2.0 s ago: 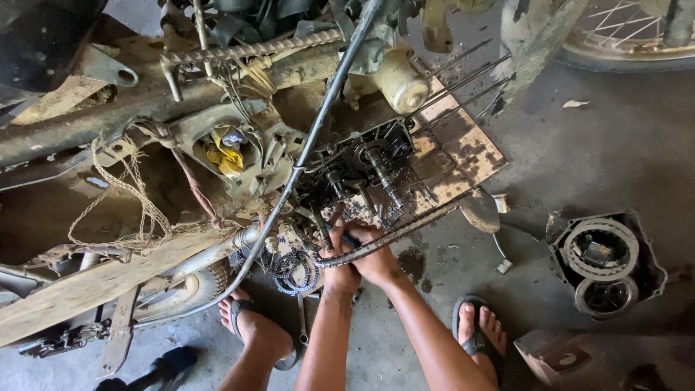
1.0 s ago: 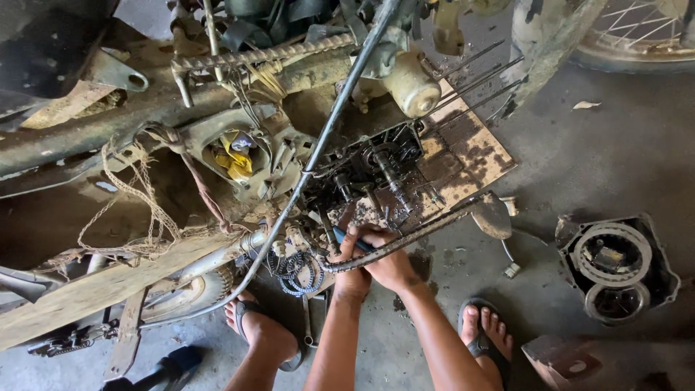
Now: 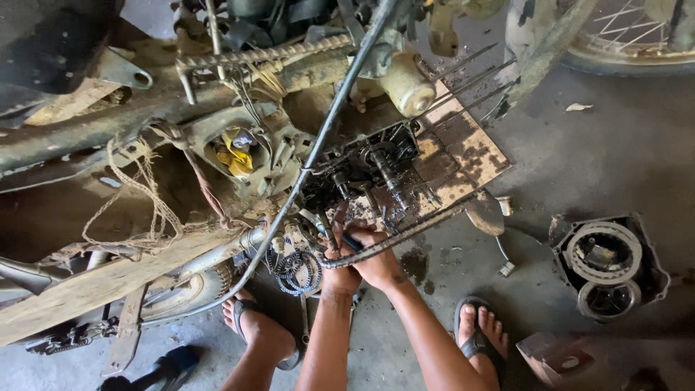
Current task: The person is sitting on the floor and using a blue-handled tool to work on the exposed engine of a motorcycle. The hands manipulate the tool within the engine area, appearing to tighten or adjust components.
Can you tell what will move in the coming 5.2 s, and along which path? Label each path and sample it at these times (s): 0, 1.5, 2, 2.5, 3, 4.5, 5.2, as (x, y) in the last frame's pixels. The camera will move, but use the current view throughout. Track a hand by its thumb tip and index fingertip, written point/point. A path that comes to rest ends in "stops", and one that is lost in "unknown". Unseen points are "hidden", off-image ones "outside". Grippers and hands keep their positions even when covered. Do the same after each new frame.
left hand: (336, 225)/(344, 205) (335, 224)/(348, 209) (334, 231)/(344, 204) (339, 232)/(348, 213) (336, 231)/(347, 209) (339, 235)/(348, 207) (328, 248)/(345, 213)

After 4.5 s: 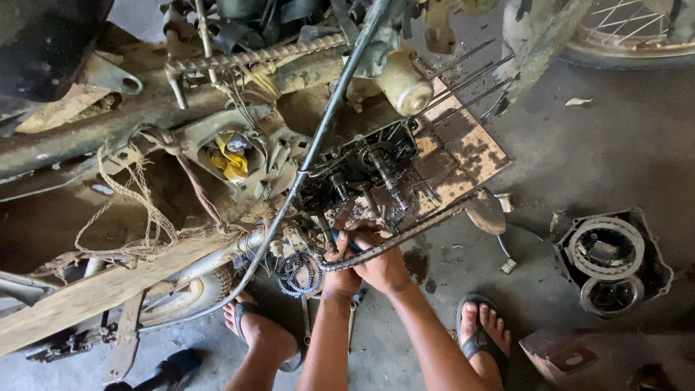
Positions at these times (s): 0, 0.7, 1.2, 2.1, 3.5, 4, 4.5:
blue-handled tool: (351, 243) hidden hidden (343, 240) (345, 242) (347, 245) (366, 231)
left hand: (343, 234)/(351, 206) (331, 247)/(349, 212) (330, 246)/(349, 223) (329, 240)/(349, 214) (337, 239)/(305, 219) (333, 244)/(307, 227) (333, 237)/(306, 227)
right hand: (342, 248)/(349, 240) (331, 247)/(338, 245) (332, 241)/(337, 239) (342, 242)/(345, 236) (340, 245)/(342, 233) (350, 256)/(347, 242) (363, 241)/(359, 228)

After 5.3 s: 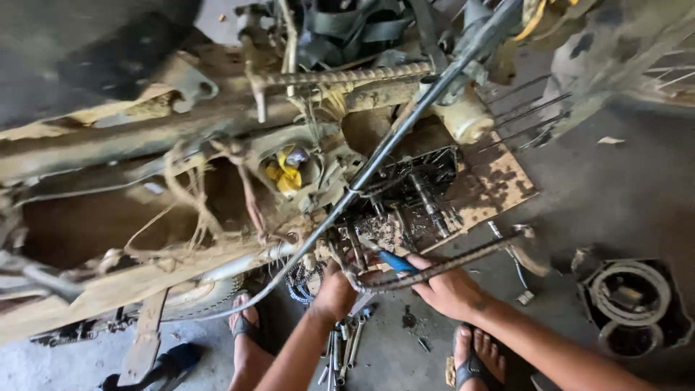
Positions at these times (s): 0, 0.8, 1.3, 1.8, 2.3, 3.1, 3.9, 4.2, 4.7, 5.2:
blue-handled tool: (395, 261) (384, 248) (383, 248) (380, 248) (377, 248) (382, 245) (380, 245) (376, 243) (382, 243) (376, 243)
left hand: (363, 259)/(367, 250) (366, 247)/(362, 249) (365, 246)/(364, 244) (361, 246)/(363, 246) (360, 247)/(360, 247) (364, 245)/(367, 242) (361, 244)/(361, 240) (358, 245)/(359, 245) (364, 243)/(365, 243) (357, 246)/(360, 243)
right hand: (409, 280)/(402, 259) (382, 255)/(388, 255) (382, 257)/(387, 257) (379, 256)/(383, 254) (378, 256)/(383, 253) (383, 254)/(388, 248) (379, 254)/(387, 251) (377, 251)/(384, 249) (382, 252)/(390, 251) (374, 249)/(383, 248)

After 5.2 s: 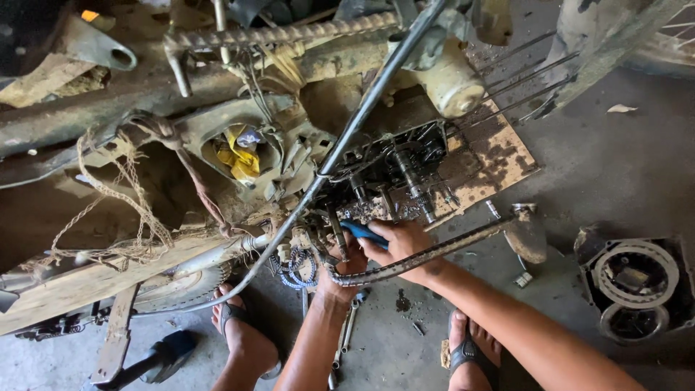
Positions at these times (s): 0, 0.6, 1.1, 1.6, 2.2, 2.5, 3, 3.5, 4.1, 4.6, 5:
blue-handled tool: (365, 234) (366, 237) (363, 234) (378, 240) (375, 236) (375, 239) (373, 235) stops
left hand: (346, 234)/(349, 230) (350, 261)/(343, 251) (353, 244)/(346, 235) (377, 260)/(374, 253) (340, 239)/(350, 230) (346, 234)/(349, 231) (342, 230)/(348, 228) stops
right hand: (362, 240)/(373, 239) (370, 248)/(371, 240) (363, 246)/(369, 239) (384, 247)/(390, 237) (375, 249)/(379, 241) (375, 251)/(380, 243) (374, 246)/(379, 236) (372, 248)/(371, 237) stops

